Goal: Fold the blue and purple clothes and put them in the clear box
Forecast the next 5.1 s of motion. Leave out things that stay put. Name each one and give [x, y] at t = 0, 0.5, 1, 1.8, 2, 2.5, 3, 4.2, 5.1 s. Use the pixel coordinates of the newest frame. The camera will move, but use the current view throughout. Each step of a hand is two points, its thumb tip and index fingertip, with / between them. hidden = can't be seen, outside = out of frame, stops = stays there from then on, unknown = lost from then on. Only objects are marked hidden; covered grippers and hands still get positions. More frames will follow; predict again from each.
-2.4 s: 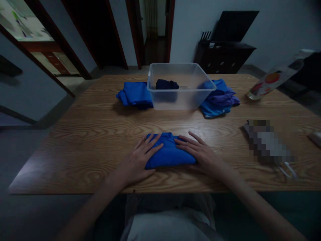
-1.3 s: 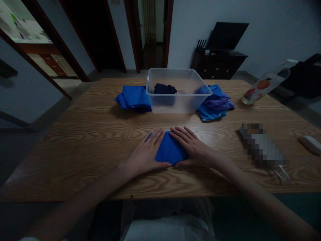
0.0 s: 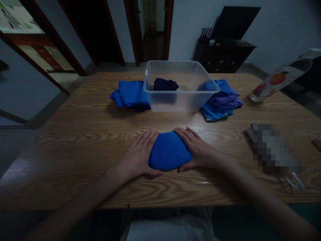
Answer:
bright blue garment: [170, 152] [171, 148] [171, 149] [173, 151] [173, 153] [173, 155] [174, 153] [173, 153] [176, 152]
left hand: [159, 173]/[160, 135] [163, 167]/[164, 130] [162, 162]/[166, 135] [158, 154]/[166, 141] [164, 160]/[168, 143] [160, 166]/[165, 146] [161, 159]/[165, 144] [161, 160]/[165, 144] [163, 160]/[169, 144]
right hand: [180, 173]/[175, 130] [177, 167]/[176, 129] [176, 165]/[172, 134] [176, 161]/[172, 140] [177, 162]/[174, 144] [183, 159]/[176, 148] [183, 158]/[179, 147] [179, 160]/[175, 145] [185, 157]/[179, 146]

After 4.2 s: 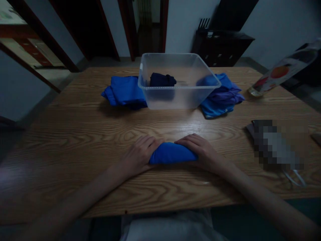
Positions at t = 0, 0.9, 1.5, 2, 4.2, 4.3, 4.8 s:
bright blue garment: [173, 153] [175, 152] [170, 152] [168, 155] [182, 129] [184, 128] [181, 121]
left hand: [160, 161]/[164, 143] [162, 161]/[168, 144] [153, 152]/[161, 141] [151, 151]/[160, 141] [166, 97]/[190, 115] [166, 97]/[190, 115] unknown
right hand: [179, 160]/[175, 145] [185, 156]/[178, 145] [182, 162]/[178, 147] [179, 162]/[179, 152] [182, 151]/[184, 150] [185, 147]/[187, 148] [186, 146]/[189, 149]

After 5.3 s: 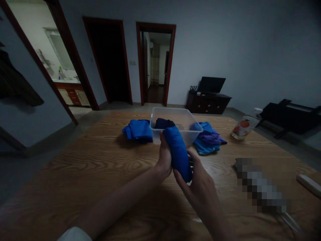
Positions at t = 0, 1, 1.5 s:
bright blue garment: [179, 153] [178, 164] [183, 177]
left hand: [166, 129]/[179, 138] [173, 172]/[184, 144] [178, 180]/[186, 169]
right hand: [178, 169]/[187, 152] [187, 177]/[186, 159] [190, 183]/[188, 167]

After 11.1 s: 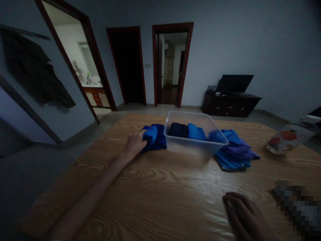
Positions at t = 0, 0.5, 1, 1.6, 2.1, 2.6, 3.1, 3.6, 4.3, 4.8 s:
bright blue garment: [149, 136] [182, 186] [194, 210] [185, 202] [194, 232] [187, 215] [188, 217] [187, 214] [184, 214] [188, 219]
left hand: [146, 138]/[149, 133] [175, 159]/[177, 167] unknown
right hand: [232, 211]/[224, 200] [206, 216]/[215, 186] [212, 215]/[203, 188] [178, 221]/[193, 189] outside/[211, 213] [212, 203]/[210, 187] [212, 194]/[207, 184] [213, 183]/[205, 181] [210, 212]/[220, 218] [227, 224]/[242, 237]

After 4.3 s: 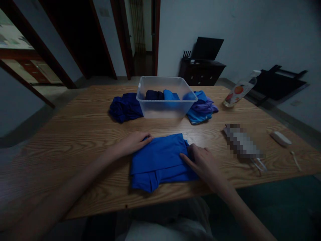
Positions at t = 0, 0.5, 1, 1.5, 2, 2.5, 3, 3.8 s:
bright blue garment: [162, 161] [165, 163] [166, 163] [165, 161] [163, 159] [161, 153] [162, 158] [163, 152]
left hand: [154, 138]/[150, 143] [167, 146]/[158, 145] [159, 156]/[158, 152] [152, 148]/[143, 147] [146, 148]/[144, 138] [142, 186]/[152, 160] [147, 166]/[150, 154] [138, 169]/[145, 169]
right hand: [182, 154]/[189, 156] [193, 156]/[201, 161] [180, 148]/[176, 136] [174, 146]/[176, 145] [176, 145]/[177, 137] [165, 175]/[159, 166] [159, 150]/[159, 151] [165, 170]/[160, 169]

